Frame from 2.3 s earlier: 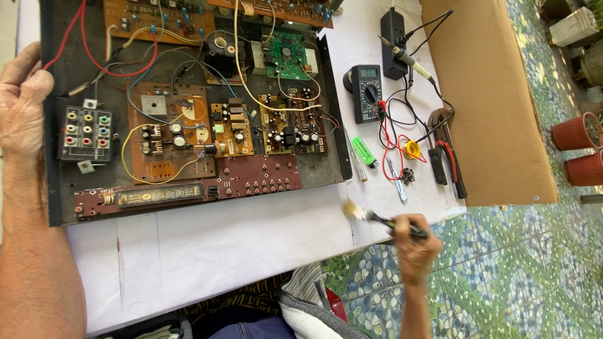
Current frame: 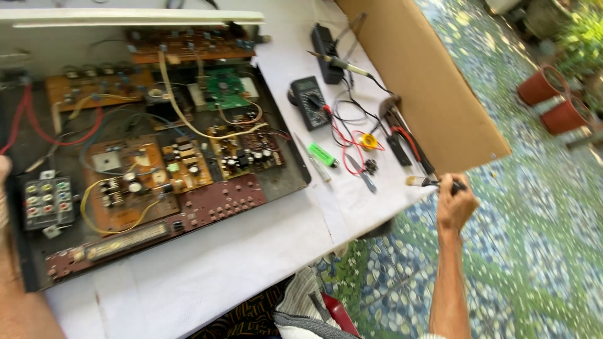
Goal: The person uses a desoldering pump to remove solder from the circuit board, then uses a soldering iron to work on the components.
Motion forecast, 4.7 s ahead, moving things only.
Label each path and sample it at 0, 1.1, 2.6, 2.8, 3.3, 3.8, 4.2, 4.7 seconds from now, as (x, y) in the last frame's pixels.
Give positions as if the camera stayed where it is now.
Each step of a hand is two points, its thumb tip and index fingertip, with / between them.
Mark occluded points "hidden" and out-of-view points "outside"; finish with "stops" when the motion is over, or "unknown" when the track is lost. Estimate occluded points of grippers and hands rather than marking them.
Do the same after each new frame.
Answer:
small paintbrush with black handle: (433, 183) (305, 165) (311, 168) stops
left hand: (12, 157)/(9, 135) outside (5, 171)/outside (5, 169)/outside (5, 170)/outside (9, 171)/(15, 147) (7, 172)/(7, 141) (4, 171)/outside
right hand: (448, 175)/(442, 180) (313, 187)/(310, 175) (293, 189)/(290, 182) (285, 203)/(283, 198) (264, 191)/(262, 186) (247, 208)/(245, 205) stops

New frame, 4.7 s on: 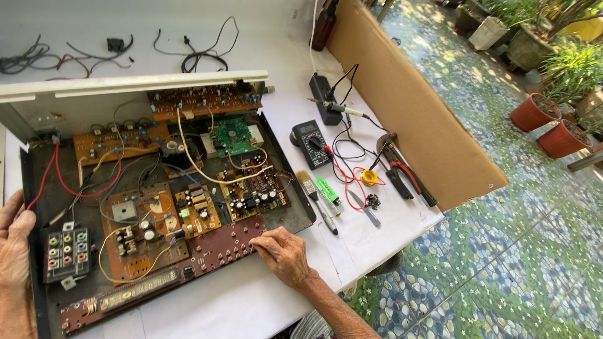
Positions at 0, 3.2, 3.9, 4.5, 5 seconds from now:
left hand: (34, 212)/(26, 189) (51, 218)/(37, 199) (35, 228)/(22, 207) stops
right hand: (254, 243)/(253, 240) (347, 178)/(346, 196) (373, 170)/(357, 175) (404, 170)/(399, 187) (425, 182)/(404, 184)

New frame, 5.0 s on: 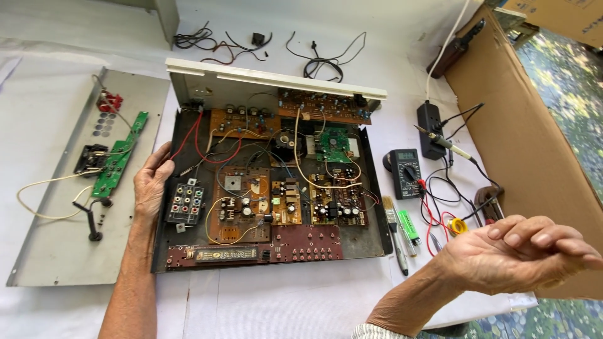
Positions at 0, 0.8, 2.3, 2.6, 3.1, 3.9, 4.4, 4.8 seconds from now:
right hand: (587, 257)/(548, 249) outside/(597, 249) (597, 263)/(592, 252) (599, 260)/(592, 251) (596, 260)/(591, 251) (593, 251)/(578, 245) stops

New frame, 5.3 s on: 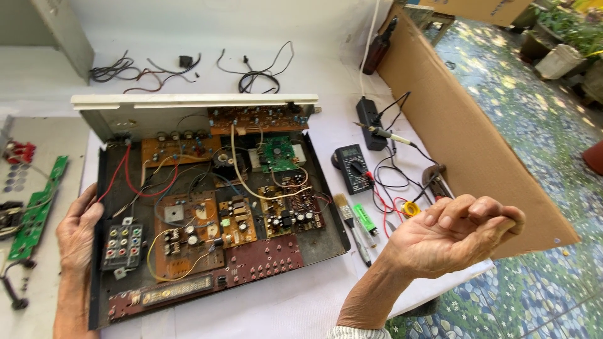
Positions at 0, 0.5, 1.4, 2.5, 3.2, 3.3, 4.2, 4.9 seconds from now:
soldering iron with white and grey handle: (386, 135) (386, 135) (386, 135) (386, 135) (406, 141) (407, 137) (351, 135) (352, 136)
left hand: (100, 204)/(94, 187) (105, 205)/(100, 186) (102, 202)/(96, 185) (83, 222)/(79, 202) (83, 225)/(77, 205) (89, 224)/(82, 203) (101, 227)/(96, 204) (99, 227)/(94, 205)
right hand: (501, 219)/(499, 211) (431, 177)/(431, 178) (387, 206)/(388, 205) (405, 148)/(403, 149) (428, 140)/(419, 141) (429, 137)/(421, 137) (374, 127)/(366, 129) (375, 129)/(368, 131)

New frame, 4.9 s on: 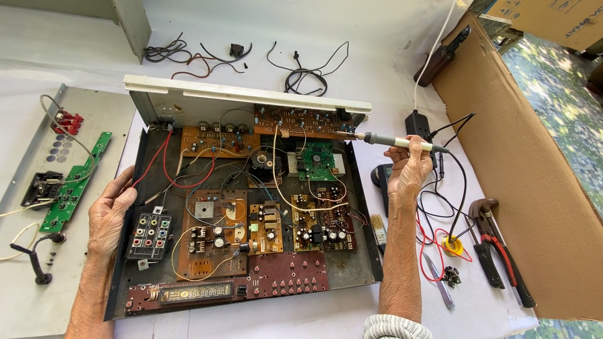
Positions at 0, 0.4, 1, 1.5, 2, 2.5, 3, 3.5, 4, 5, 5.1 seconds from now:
soldering iron with white and grey handle: (391, 141) (390, 141) (391, 140) (389, 141) (389, 140) (389, 137) (387, 139) (387, 139) (371, 136) (365, 138) (365, 138)
right hand: (416, 138)/(408, 139) (415, 137)/(406, 138) (415, 137)/(406, 139) (400, 139)/(404, 137) (401, 138)/(405, 137) (410, 135)/(407, 136) (414, 131)/(401, 138) (411, 131)/(403, 139) (400, 134)/(388, 134) (393, 133)/(384, 134) (392, 134)/(383, 134)

